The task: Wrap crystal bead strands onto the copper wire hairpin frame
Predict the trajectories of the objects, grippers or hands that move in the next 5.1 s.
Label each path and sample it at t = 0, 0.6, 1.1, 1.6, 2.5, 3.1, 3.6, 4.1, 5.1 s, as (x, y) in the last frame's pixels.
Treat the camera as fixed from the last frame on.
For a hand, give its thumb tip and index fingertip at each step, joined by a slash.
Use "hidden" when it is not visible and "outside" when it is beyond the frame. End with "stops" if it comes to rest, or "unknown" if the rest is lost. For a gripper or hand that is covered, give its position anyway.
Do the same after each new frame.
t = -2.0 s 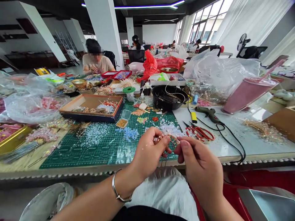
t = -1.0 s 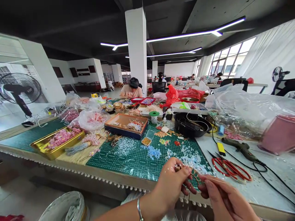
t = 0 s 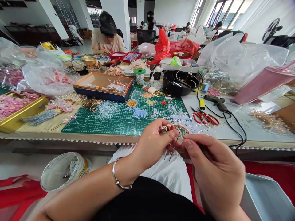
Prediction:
copper hairpin frame with blue crystal beads: (178, 129) (180, 132) (183, 132) (182, 134) (180, 140) (178, 138) (176, 135) (199, 179) (197, 183)
left hand: (181, 132)/(174, 130) (183, 135)/(174, 134) (184, 136)/(176, 135) (184, 139)/(176, 136) (186, 143)/(177, 143) (179, 139)/(175, 140) (176, 135)/(176, 140) (180, 175)/(179, 174) (186, 165)/(177, 160)
right hand: (186, 143)/(183, 140) (191, 141)/(194, 146) (193, 142)/(197, 147) (192, 143)/(194, 147) (199, 145)/(195, 149) (189, 141)/(184, 130) (180, 137)/(183, 128) (195, 151)/(188, 149) unknown

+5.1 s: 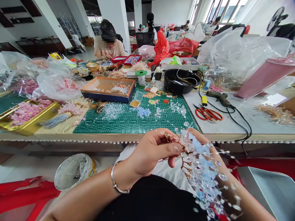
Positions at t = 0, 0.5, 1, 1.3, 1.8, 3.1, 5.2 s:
copper hairpin frame with blue crystal beads: (196, 163) (197, 165) (191, 151) (167, 103) (176, 72) (180, 70) (139, 135)
red-handled cutting pliers: (211, 114) (211, 114) (211, 114) (211, 111) (216, 86) (191, 77) hidden
left hand: (186, 148)/(179, 147) (188, 152)/(181, 150) (178, 137)/(173, 141) (157, 102)/(155, 104) (169, 75)/(168, 77) (177, 66)/(176, 70) (133, 125)/(131, 133)

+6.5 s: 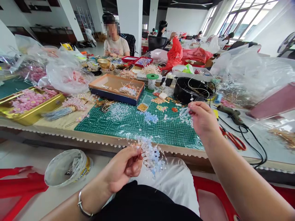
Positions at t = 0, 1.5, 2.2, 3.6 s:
copper hairpin frame with blue crystal beads: (148, 155) (167, 159) (154, 150) (140, 134)
crystal bead strand on wire: (186, 114) (189, 186) (178, 209) (191, 215)
left hand: (141, 150)/(139, 159) (174, 175)/(165, 171) (165, 165)/(156, 161) (152, 149)/(144, 146)
right hand: (192, 104)/(190, 106) (187, 167)/(189, 174) (174, 184)/(176, 190) (183, 195)/(178, 209)

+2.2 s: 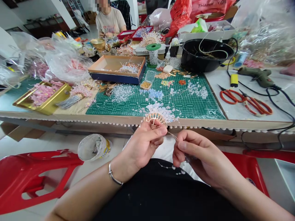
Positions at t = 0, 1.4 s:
copper hairpin frame with blue crystal beads: (157, 117) (140, 102)
crystal bead strand on wire: (183, 163) (196, 167)
left hand: (168, 128)/(159, 127) (154, 115)/(146, 114)
right hand: (178, 144)/(181, 149) (188, 152)/(183, 163)

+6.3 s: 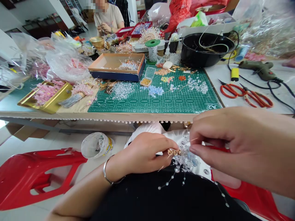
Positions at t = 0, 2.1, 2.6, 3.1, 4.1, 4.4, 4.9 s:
copper hairpin frame with blue crystal beads: (182, 158) (171, 142) (171, 143) (171, 145) (166, 131) (167, 131) (164, 131)
crystal bead strand on wire: hidden hidden hidden (177, 170) (180, 140) (180, 141) (174, 138)
left hand: (171, 153)/(177, 154) (162, 140)/(164, 141) (161, 140)/(164, 142) (161, 143)/(165, 144) (158, 131)/(156, 132) (158, 132)/(159, 132) (157, 137)/(160, 129)

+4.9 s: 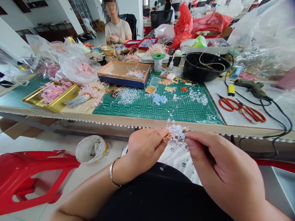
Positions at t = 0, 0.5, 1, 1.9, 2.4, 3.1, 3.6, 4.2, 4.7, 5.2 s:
copper hairpin frame with blue crystal beads: (175, 135) (171, 136) (172, 136) (172, 138) (171, 139) (171, 140) (172, 142) (178, 141) (182, 149) (181, 150)
crystal bead strand on wire: (186, 141) (179, 138) (178, 137) (179, 137) (179, 144) (178, 141) hidden hidden hidden hidden
left hand: (167, 140)/(170, 134) (164, 140)/(167, 135) (166, 141)/(168, 133) (166, 143)/(167, 137) (167, 143)/(168, 139) (166, 144)/(169, 145) (169, 143)/(168, 149) (174, 143)/(174, 149) (174, 148)/(179, 148) (177, 148)/(177, 148)
right hand: (189, 145)/(186, 138) (186, 148)/(177, 136) (182, 146)/(178, 143) (184, 150)/(179, 142) (180, 149)/(170, 143) (184, 143)/(180, 141) (182, 140)/(176, 116) (175, 143)/(171, 139) (180, 143)/(176, 138) (180, 144)/(175, 139)

